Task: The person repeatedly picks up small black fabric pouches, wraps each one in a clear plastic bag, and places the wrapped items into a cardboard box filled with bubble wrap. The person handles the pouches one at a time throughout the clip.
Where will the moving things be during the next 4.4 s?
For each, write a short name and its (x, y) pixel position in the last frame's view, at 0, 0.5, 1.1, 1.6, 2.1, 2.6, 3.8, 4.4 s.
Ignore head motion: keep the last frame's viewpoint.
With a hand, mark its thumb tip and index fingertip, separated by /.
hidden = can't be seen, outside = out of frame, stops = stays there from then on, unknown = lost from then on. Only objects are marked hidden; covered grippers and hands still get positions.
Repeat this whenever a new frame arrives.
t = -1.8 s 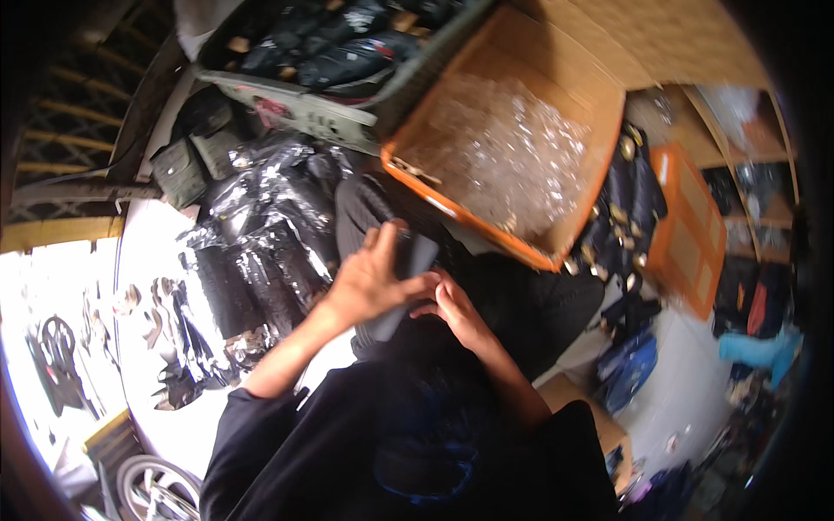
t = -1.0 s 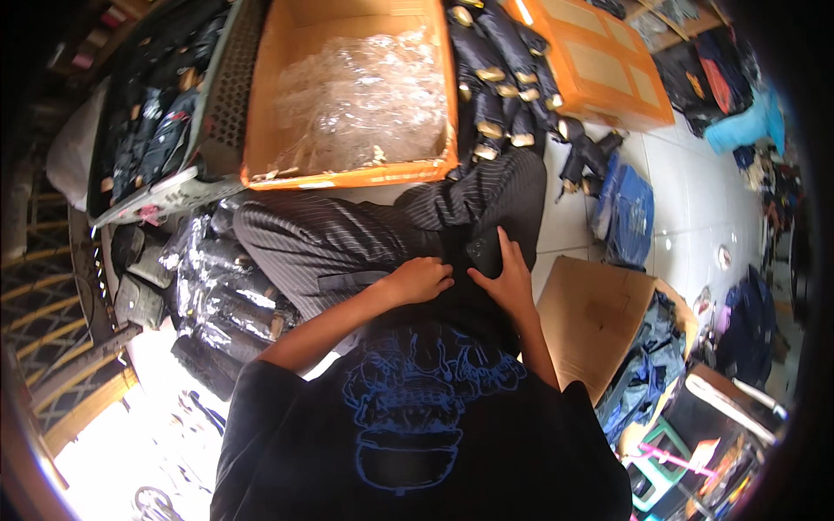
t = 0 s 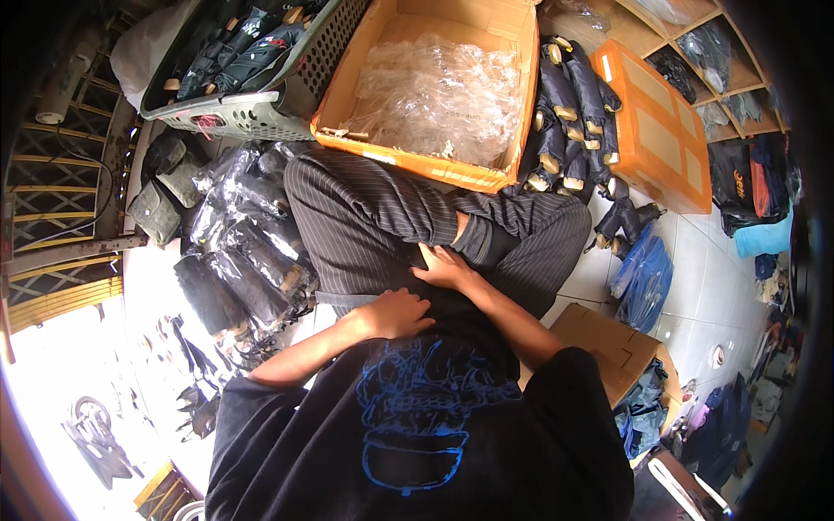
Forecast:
grey smartphone: (416, 258) (419, 258) (436, 257) (262, 189) (185, 156) (159, 164) (164, 167) (142, 200)
left hand: (431, 324)/(417, 312) (436, 323)/(422, 308) (431, 286)/(429, 281) (188, 198)/(189, 202) (185, 181)/(179, 171) (195, 205)/(189, 188) (141, 207)/(129, 202) (164, 238)/(164, 227)
right hand: (411, 271)/(424, 241) (417, 270)/(423, 242) (431, 277)/(428, 238) (263, 174)/(264, 156) (202, 150)/(205, 137) (161, 151)/(159, 141) (174, 154)/(183, 143) (147, 190)/(146, 178)

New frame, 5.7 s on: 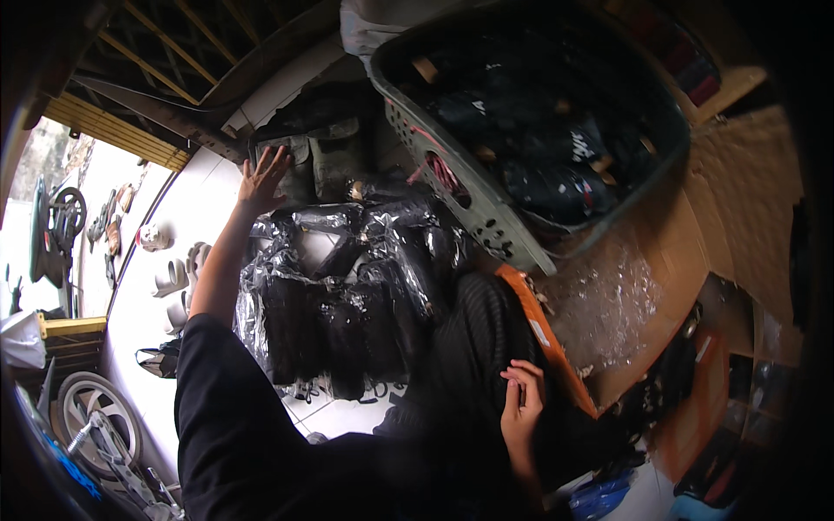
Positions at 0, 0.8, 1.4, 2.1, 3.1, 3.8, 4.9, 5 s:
folded umbrella in black fabric pouch: hidden hidden (623, 384) (596, 434) (606, 429) (602, 409) (591, 387) (600, 393)
clear plastic bag: hidden hidden hidden (607, 339) (552, 415) (555, 422) (543, 429) (543, 430)
left hand: (282, 198)/(289, 157) (457, 342)/(468, 320) (571, 337)/(589, 327) (614, 338)/(614, 333) (587, 378)/(592, 368) (566, 444)/(591, 428) (612, 379)/(602, 373) (610, 374)/(603, 376)
right hand: (514, 380)/(509, 371) (560, 408)/(562, 399) (609, 384)/(626, 394) (597, 455)/(591, 420) (621, 440)/(602, 399) (618, 403)/(610, 383) (580, 441)/(621, 411) (565, 443)/(621, 418)

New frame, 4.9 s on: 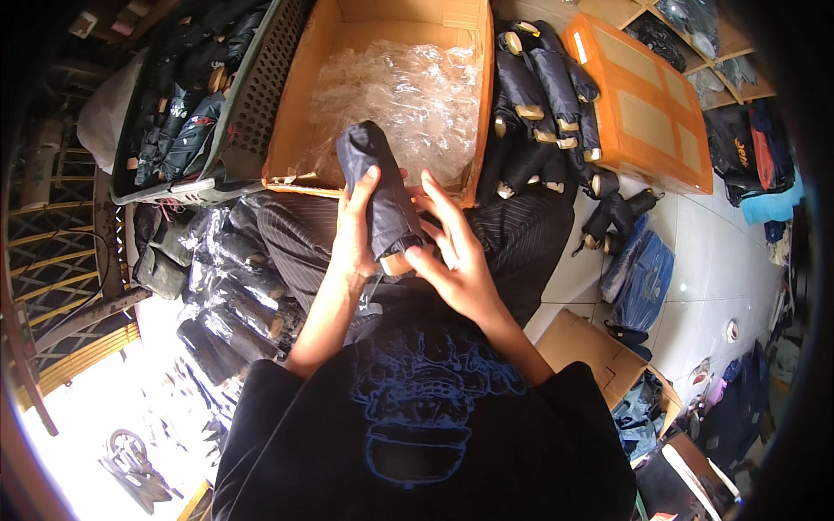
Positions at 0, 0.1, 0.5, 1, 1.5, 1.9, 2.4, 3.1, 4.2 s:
folded umbrella in black fabric pouch: (379, 195) (377, 194) (396, 191) (411, 202) (414, 203) (412, 199) (412, 199) (408, 192) (390, 214)
clear plastic bag: (369, 271) (367, 272) (373, 270) (375, 267) (365, 254) (365, 253) (363, 256) (370, 250) (362, 265)
left hand: (374, 172)/(394, 172) (365, 171)/(394, 174) (386, 172)/(392, 164) (402, 255)/(403, 227) (389, 244)/(395, 224) (400, 251)/(403, 222) (391, 235)/(391, 220) (364, 218)/(358, 195) (400, 215)/(402, 172)
right hand: (408, 251)/(426, 183) (395, 266)/(426, 190) (402, 263)/(412, 212) (418, 245)/(430, 228) (404, 242)/(427, 230) (407, 237)/(430, 227) (398, 236)/(425, 226) (403, 247)/(426, 219) (406, 248)/(406, 193)

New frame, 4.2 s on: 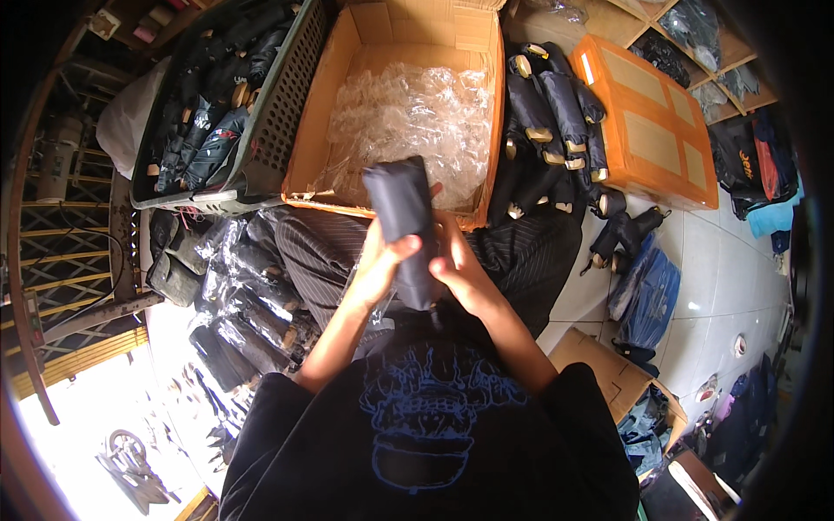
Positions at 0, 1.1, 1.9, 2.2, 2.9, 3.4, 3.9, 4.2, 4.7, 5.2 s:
folded umbrella in black fabric pouch: (407, 232) (460, 277) (487, 269) (470, 283) (462, 280) (467, 279) (447, 295) (472, 271) (479, 266) (482, 257)
clear plastic bag: (378, 280) (388, 282) (377, 300) (382, 301) (377, 291) (379, 293) (384, 240) (405, 238) (402, 229) (417, 230)
left hand: (417, 233)/(418, 192) (388, 282)/(383, 266) (371, 300)/(362, 289) (384, 297)/(377, 284) (399, 246)/(404, 251) (386, 234)/(389, 233) (339, 176)/(350, 179) (379, 205)/(335, 170) (374, 233)/(368, 226) (400, 258)/(390, 246)
right hand: (421, 264)/(422, 213) (467, 294)/(436, 263) (494, 280)/(462, 256) (478, 306)/(442, 260) (467, 297)/(440, 273) (480, 291)/(442, 269) (466, 307)/(410, 279) (492, 264)/(437, 245) (501, 256)/(448, 230) (500, 246)/(458, 232)

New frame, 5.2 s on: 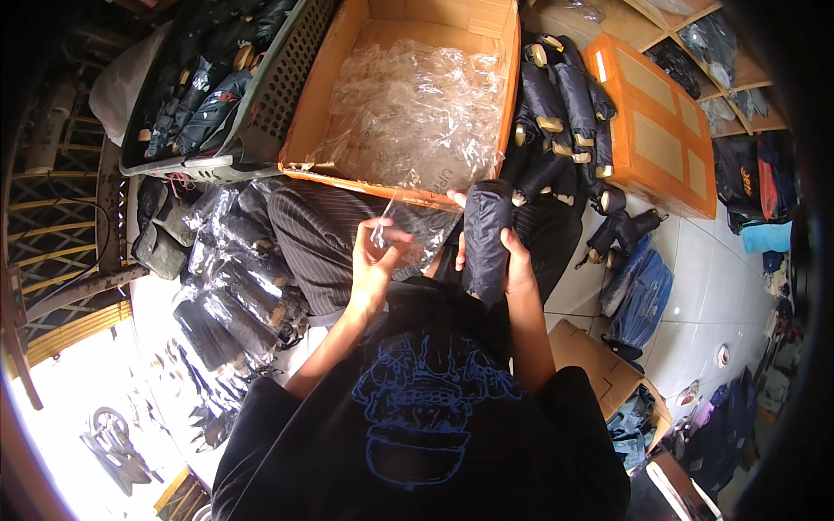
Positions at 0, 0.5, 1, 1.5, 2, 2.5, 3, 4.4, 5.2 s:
folded umbrella in black fabric pouch: (486, 241) (479, 246) (482, 241) (484, 267) (472, 268) (472, 277) (478, 273) (442, 241) (403, 218)
clear plastic bag: (420, 208) (422, 207) (424, 204) (422, 179) (412, 170) (430, 180) (411, 170) (393, 136) (396, 208)
left hand: (399, 237)/(389, 224) (401, 231)/(407, 226) (410, 251)/(413, 242) (438, 240)/(434, 236) (425, 224)/(424, 217) (434, 240)/(437, 228) (436, 254)/(443, 238) (446, 227)/(432, 209) (427, 256)/(434, 223)
right hand: (506, 231)/(462, 214) (493, 242)/(454, 226) (495, 224)/(459, 212) (497, 270)/(465, 259) (481, 269)/(454, 252) (465, 286)/(452, 236) (461, 263)/(462, 229) (460, 288)/(439, 270) (419, 295)/(412, 262)

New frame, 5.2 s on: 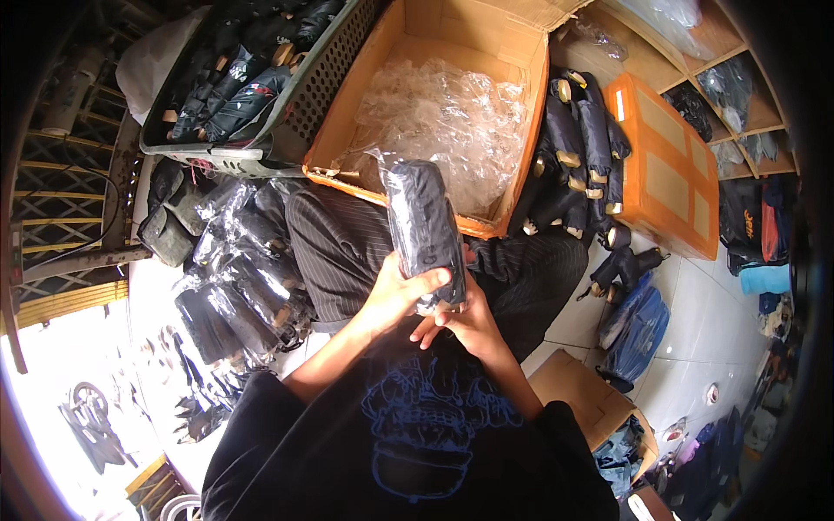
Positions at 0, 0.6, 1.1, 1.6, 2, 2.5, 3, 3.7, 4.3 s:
folded umbrella in black fabric pouch: (425, 234) (401, 232) (254, 268) (245, 249) hidden hidden hidden hidden hidden
clear plastic bag: (420, 224) (398, 227) (252, 265) (245, 245) hidden hidden hidden hidden hidden
folded umbrella in black fabric pouch: (553, 207) (553, 207) (554, 210) (555, 212) (555, 214) (590, 250) (495, 289) (482, 266) (465, 276)
left hand: (447, 273)/(453, 243) (426, 275)/(421, 251) (276, 277)/(242, 280) (262, 268)/(230, 256) (333, 222)/(327, 201) (465, 255)/(473, 244) (482, 268)/(489, 254) (462, 272)/(468, 260) (444, 278)/(444, 268)
right hand: (433, 310)/(427, 278) (418, 307)/(422, 303) (394, 296)/(392, 282) (482, 251)/(479, 247) (549, 218)/(540, 197) (565, 245)/(587, 234) (478, 284)/(486, 238) (455, 280)/(490, 242) (451, 291)/(477, 264)

